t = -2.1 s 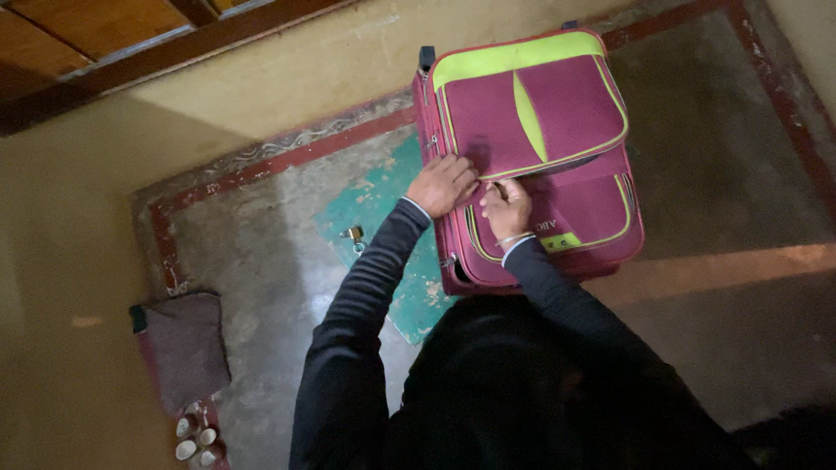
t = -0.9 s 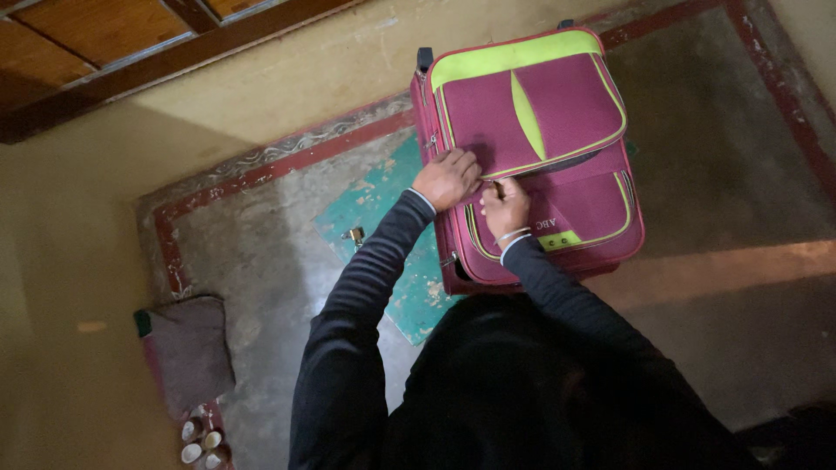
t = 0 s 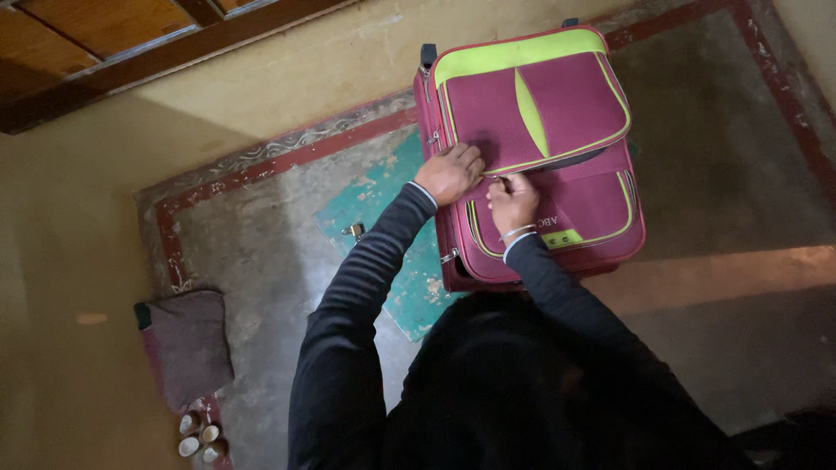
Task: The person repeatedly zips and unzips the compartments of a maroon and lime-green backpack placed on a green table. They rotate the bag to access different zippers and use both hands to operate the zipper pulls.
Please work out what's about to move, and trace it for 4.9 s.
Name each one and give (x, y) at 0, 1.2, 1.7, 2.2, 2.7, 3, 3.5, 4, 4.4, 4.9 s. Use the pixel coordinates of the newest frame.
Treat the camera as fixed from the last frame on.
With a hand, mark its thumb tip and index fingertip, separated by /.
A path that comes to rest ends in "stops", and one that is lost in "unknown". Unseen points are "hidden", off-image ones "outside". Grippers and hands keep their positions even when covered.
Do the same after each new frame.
maroon and lime-green suitcase: (534, 154) (533, 154) (533, 152) (531, 152) (530, 150) (529, 151) (530, 153) (527, 162) (525, 170) (520, 177)
left hand: (478, 179)/(478, 165) (477, 178)/(475, 165) (477, 178)/(476, 163) (475, 177)/(476, 161) (477, 177)/(477, 162) (477, 176)/(475, 163) (476, 177)/(478, 164) (467, 214)/(433, 189) (443, 200)/(425, 186) (422, 149)/(422, 137)
right hand: (494, 182)/(492, 176) (494, 183)/(491, 178) (492, 184)/(490, 178) (499, 180)/(497, 176) (499, 178)/(506, 187) (502, 176)/(509, 188) (507, 180)/(515, 189) (597, 198)/(612, 204) (589, 222)/(603, 201) (591, 209)/(608, 183)

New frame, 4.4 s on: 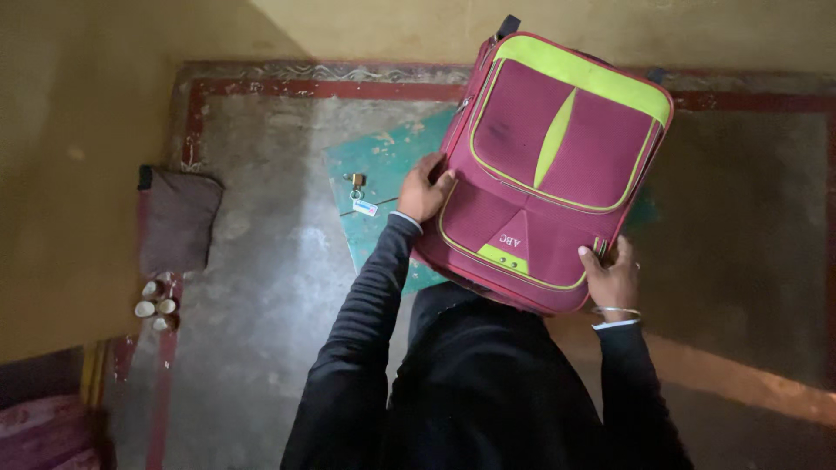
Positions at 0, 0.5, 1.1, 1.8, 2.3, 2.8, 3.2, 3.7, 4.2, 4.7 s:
maroon and lime-green suitcase: (543, 175) (538, 181) (544, 172) (543, 166) (540, 164) (537, 161) (535, 159) (534, 152) (531, 152) (536, 147)
left hand: (452, 174)/(441, 153) (455, 118)/(460, 106) (444, 155)/(448, 139) (454, 136)/(458, 125) (458, 137)/(459, 130) (455, 134)/(457, 127) (468, 106)/(467, 100) (451, 132)/(453, 123) (444, 151)/(447, 143) (430, 206)/(432, 194)
right hand: (584, 249)/(607, 235) (593, 238)/(622, 220) (604, 237)/(622, 229) (531, 257)/(552, 231) (456, 260)/(459, 221) (465, 256)/(464, 226) stops

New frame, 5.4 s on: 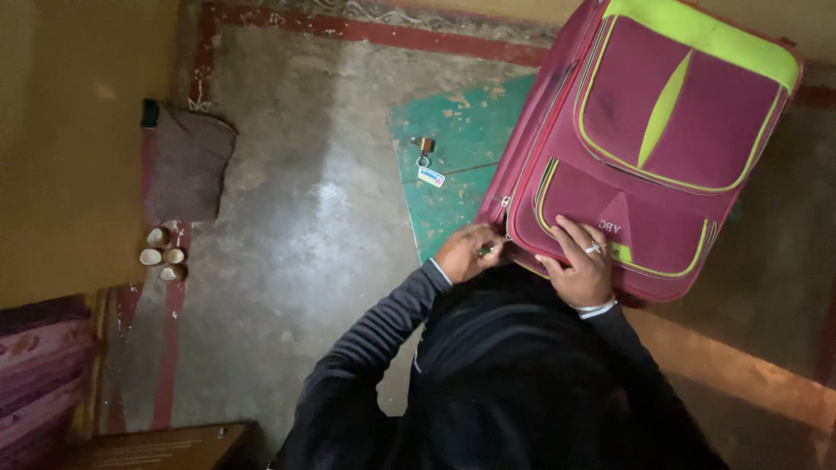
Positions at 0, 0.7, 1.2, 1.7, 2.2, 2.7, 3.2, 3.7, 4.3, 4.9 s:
maroon and lime-green suitcase: (640, 146) (634, 155) (615, 143) (608, 138) (607, 137) (650, 145) (669, 149) (672, 164) (690, 194) (695, 209)
left hand: (498, 253)/(497, 245) (525, 278)/(526, 259) (496, 228)/(493, 223) (488, 223)/(485, 235) (483, 222)/(476, 230) (649, 281)/(662, 262) (656, 288)/(674, 267) (669, 299)/(695, 282) (653, 314)/(664, 300) (635, 331)/(657, 322)
right hand: (542, 258)/(554, 229) (528, 272)/(526, 270) (514, 251)/(516, 256) (560, 268)/(560, 268) (666, 279)/(664, 276) (695, 286)/(693, 279) (708, 292)/(704, 283) (708, 304)/(705, 296) (707, 324)/(707, 321) (695, 333)/(703, 332)

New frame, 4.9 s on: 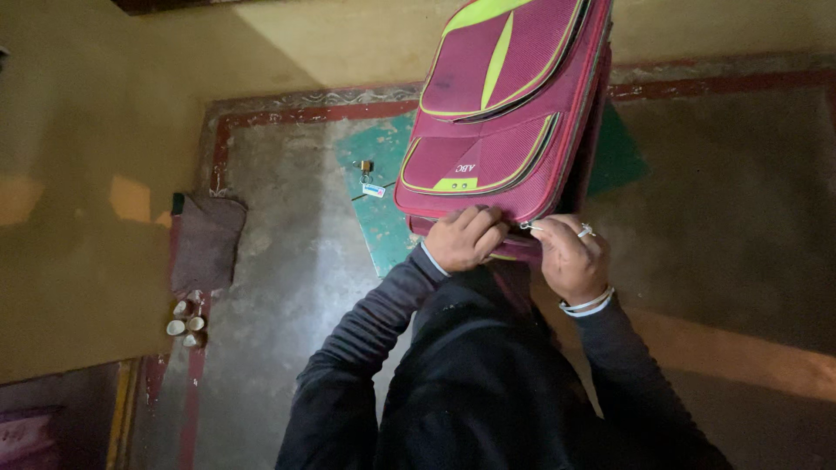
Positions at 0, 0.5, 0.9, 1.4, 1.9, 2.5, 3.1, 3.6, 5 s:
maroon and lime-green suitcase: (499, 107) (511, 114) (507, 103) (508, 115) (518, 125) (518, 122) (533, 131) (547, 122) (544, 120)
left hand: (496, 239)/(506, 222) (526, 248)/(535, 232) (531, 241)/(530, 229) (527, 269)/(535, 244) (530, 276)/(534, 256) (600, 166)/(588, 156) (680, 103)/(664, 71) (661, 102)/(651, 103) (667, 100)/(657, 105)
right hand: (537, 225)/(539, 220) (564, 246)/(560, 244) (600, 219)/(596, 212) (639, 85)/(637, 91) (660, 16)/(657, 20) (650, 48)/(647, 52) (668, 58)/(660, 61) (675, 47)/(669, 48) outside/(496, 7)

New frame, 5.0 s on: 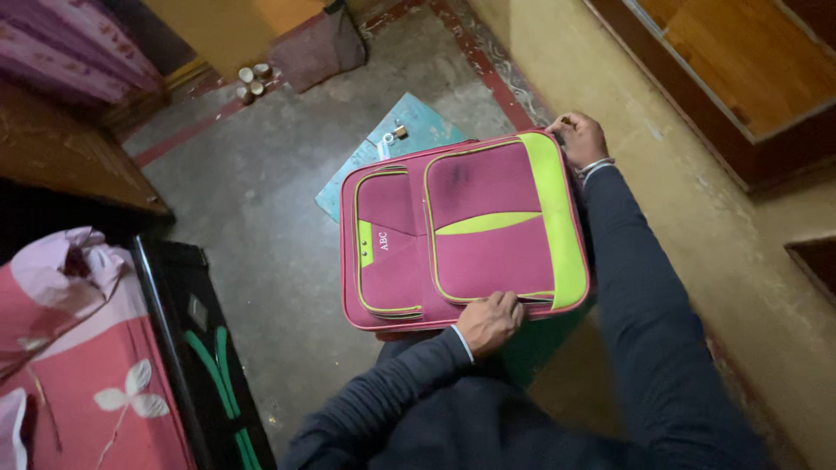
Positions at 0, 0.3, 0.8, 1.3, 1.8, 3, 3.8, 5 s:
maroon and lime-green suitcase: (462, 232) (459, 233) (460, 240) (460, 249) (444, 251) (430, 268) (438, 275) (418, 259)
left hand: (516, 317)/(511, 312) (519, 324)/(515, 317) (526, 322)/(521, 316) (533, 337)/(525, 320) (449, 195)/(430, 158) (444, 213)/(442, 211) (382, 222)/(357, 211) (372, 218)/(370, 206)
right hand: (557, 124)/(553, 130) (545, 127)/(546, 127) (524, 121)/(524, 116) (515, 133)/(517, 127) (509, 139)/(517, 136) (423, 179)/(428, 175) (423, 186)/(426, 183) (416, 193)/(417, 189)

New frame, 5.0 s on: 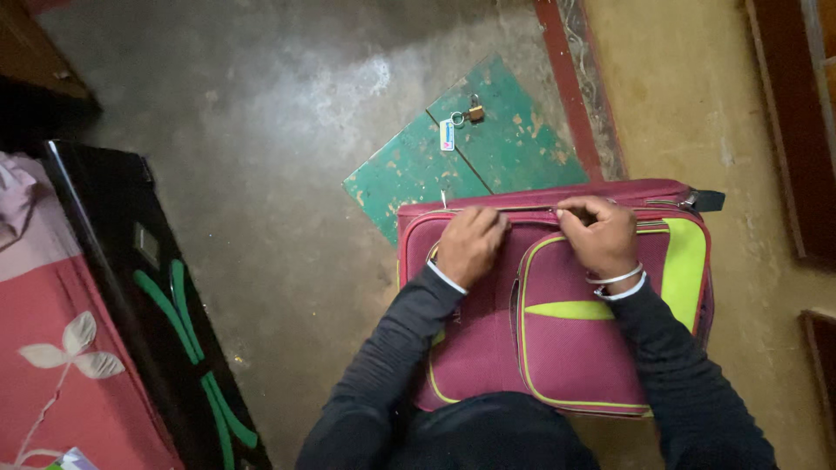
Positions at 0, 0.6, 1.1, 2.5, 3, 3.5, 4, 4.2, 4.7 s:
maroon and lime-green suitcase: (554, 303) (553, 294) (556, 288) (575, 256) (607, 279) (604, 293) (581, 260) (565, 248) (546, 237)
left hand: (501, 232)/(505, 217) (505, 230)/(502, 229) (503, 228)/(501, 196) (441, 264)/(410, 244) (405, 279)/(417, 244) (384, 317)/(394, 263) (411, 289)/(418, 288) (407, 261)/(409, 258) (435, 129)/(449, 113)
right hand: (563, 211)/(564, 205) (566, 211)/(566, 206) (599, 233)/(610, 207) (682, 326)/(703, 314) (813, 359)/(815, 337) (779, 362)/(813, 336) (557, 363)/(569, 323) (545, 347)/(553, 315) (543, 339)/(538, 336)

